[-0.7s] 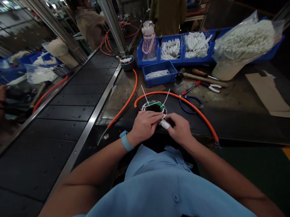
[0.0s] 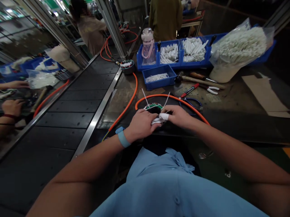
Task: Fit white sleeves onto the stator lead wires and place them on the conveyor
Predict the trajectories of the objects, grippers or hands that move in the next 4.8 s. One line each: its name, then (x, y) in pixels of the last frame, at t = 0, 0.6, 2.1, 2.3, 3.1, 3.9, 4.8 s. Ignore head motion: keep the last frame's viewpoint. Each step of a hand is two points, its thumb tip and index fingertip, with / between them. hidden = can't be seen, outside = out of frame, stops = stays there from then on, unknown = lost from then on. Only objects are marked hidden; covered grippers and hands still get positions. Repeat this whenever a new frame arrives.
stator with orange cable: (154, 114) (153, 112) (159, 111) (158, 111) stops
wooden-handled mallet: (197, 81) (197, 81) (217, 68) (182, 121) (190, 127) (209, 85) (198, 88)
white zip tie: (158, 118) (153, 107) (157, 108) (157, 108) hidden (154, 106) (154, 107)
left hand: (160, 125)/(158, 119) (161, 122)/(158, 122) (169, 125)/(160, 119) (170, 124)/(160, 119) (157, 120)/(155, 120) (165, 126)/(158, 121) (166, 126)/(158, 121)
right hand: (163, 113)/(160, 114) (159, 113)/(161, 114) (202, 78)/(203, 71) (185, 125)/(184, 116) (185, 134)/(183, 126) (190, 106)/(191, 99) (200, 88)/(200, 83)

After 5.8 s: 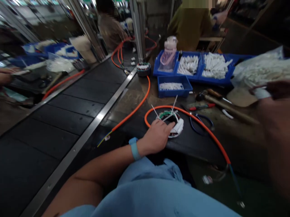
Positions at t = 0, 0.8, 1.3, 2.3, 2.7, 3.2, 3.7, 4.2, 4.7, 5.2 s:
white zip tie: hidden (182, 151) (175, 140) (174, 136) (173, 121) (173, 122) (173, 123) (173, 124) stops
white zip tie: hidden hidden hidden hidden hidden hidden hidden hidden (250, 93) (187, 158)
left hand: (169, 134)/(175, 125) (171, 133)/(175, 122) (171, 134)/(177, 132) (171, 135)/(178, 131) (171, 134)/(172, 131) (175, 138)/(170, 130) (175, 139)/(170, 131) (174, 137)/(177, 129) (175, 138)/(178, 130) (176, 139)/(178, 128)
right hand: (247, 99)/(252, 94) (196, 182)/(193, 184) (177, 145)/(182, 139) (175, 138)/(177, 136) (175, 134)/(180, 137) (175, 135)/(172, 132) (171, 124)/(172, 126) (261, 89)/(268, 82) (260, 104)/(263, 98) (203, 195)/(200, 196)

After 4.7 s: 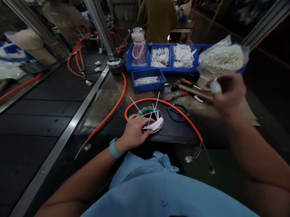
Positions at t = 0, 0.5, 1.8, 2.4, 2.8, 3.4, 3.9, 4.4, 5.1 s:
white zip tie: (205, 78) (165, 148) (157, 133) (153, 140) (153, 137) (158, 133) (151, 119) stops
left hand: (152, 132)/(154, 123) (153, 132)/(153, 122) (154, 131)/(155, 121) (154, 132)/(158, 126) (153, 132)/(157, 125) (156, 133)/(151, 129) (152, 136)/(151, 130) (150, 135)/(150, 125) (150, 134)/(148, 123)
right hand: (213, 87)/(214, 81) (181, 176)/(177, 178) (160, 138)/(160, 136) (158, 138)/(163, 133) (157, 132)/(160, 133) (155, 123)/(155, 124) (164, 119)/(162, 114) (218, 110)/(213, 102) (182, 117)/(179, 104)

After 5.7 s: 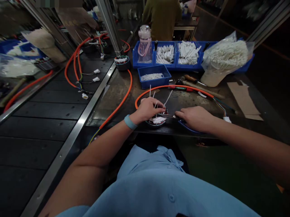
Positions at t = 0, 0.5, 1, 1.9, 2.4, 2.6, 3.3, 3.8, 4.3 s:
blue-handled pliers: (180, 119) (181, 114) (180, 111) (173, 110) (168, 111) (175, 110) (172, 117) (181, 115) (177, 108)
bunch of white zip tie tails: hidden (168, 93) (144, 92) (144, 101) (143, 102) (139, 98) (150, 112) (139, 104) (149, 74)
left hand: (165, 110)/(164, 109) (167, 99)/(170, 90) (146, 93)/(148, 86) (149, 101)/(148, 104) (147, 99)/(146, 102) (142, 98)/(143, 99) (156, 111)/(152, 114) (143, 102)/(144, 104) (149, 74)/(149, 74)
right hand: (182, 119)/(179, 117) (183, 115)/(179, 111) (181, 112)/(178, 108) (177, 109)/(174, 106) (171, 110)/(168, 108) (180, 110)/(177, 108) (176, 115)/(172, 114) (182, 115)/(179, 112) (187, 99)/(185, 92)

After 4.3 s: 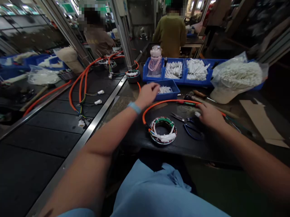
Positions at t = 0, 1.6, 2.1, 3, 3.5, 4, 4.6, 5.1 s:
stator with orange cable: (163, 131) (132, 151) (152, 138) (141, 152) (127, 114) (143, 119) (152, 124) (150, 124)
red and black marker: (189, 104) (189, 104) (189, 104) (189, 104) (189, 104) (189, 104) (189, 109) (180, 142)
red marker cap: hidden (182, 112) (182, 112) (182, 112) (182, 112) (182, 112) (182, 112) (167, 144)
left hand: (159, 90)/(159, 90) (195, 161)/(196, 135) (169, 138)/(170, 127) (120, 120)/(139, 141) (97, 113)/(115, 105) (122, 113)/(138, 121) (160, 130)/(159, 127) (173, 151)/(169, 140)
right hand: (197, 115)/(195, 108) outside/(270, 83) (234, 65)/(223, 72) (154, 110)/(152, 114) unknown

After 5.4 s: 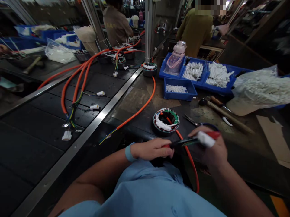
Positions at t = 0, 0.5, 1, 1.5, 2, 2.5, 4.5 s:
stator with orange cable: (166, 122) (166, 122) (166, 122) (167, 122) (155, 107) (147, 81) (146, 80)
red and black marker: (194, 140) (183, 115) (222, 153) (218, 125) (202, 112) stops
red marker cap: (166, 146) (160, 137) (179, 145) (202, 116) (194, 105) stops
left hand: (175, 153)/(169, 159) (164, 142)/(167, 142) (186, 156)/(185, 145) (180, 140)/(175, 126) (156, 100)/(153, 103) (152, 86)/(149, 83) (137, 72)/(135, 69)
right hand: (198, 132)/(194, 135) (179, 114)/(178, 113) (225, 154)/(217, 149) (217, 127)/(216, 122) (217, 129)/(221, 124) (213, 131)/(215, 126) (159, 120)/(155, 116)

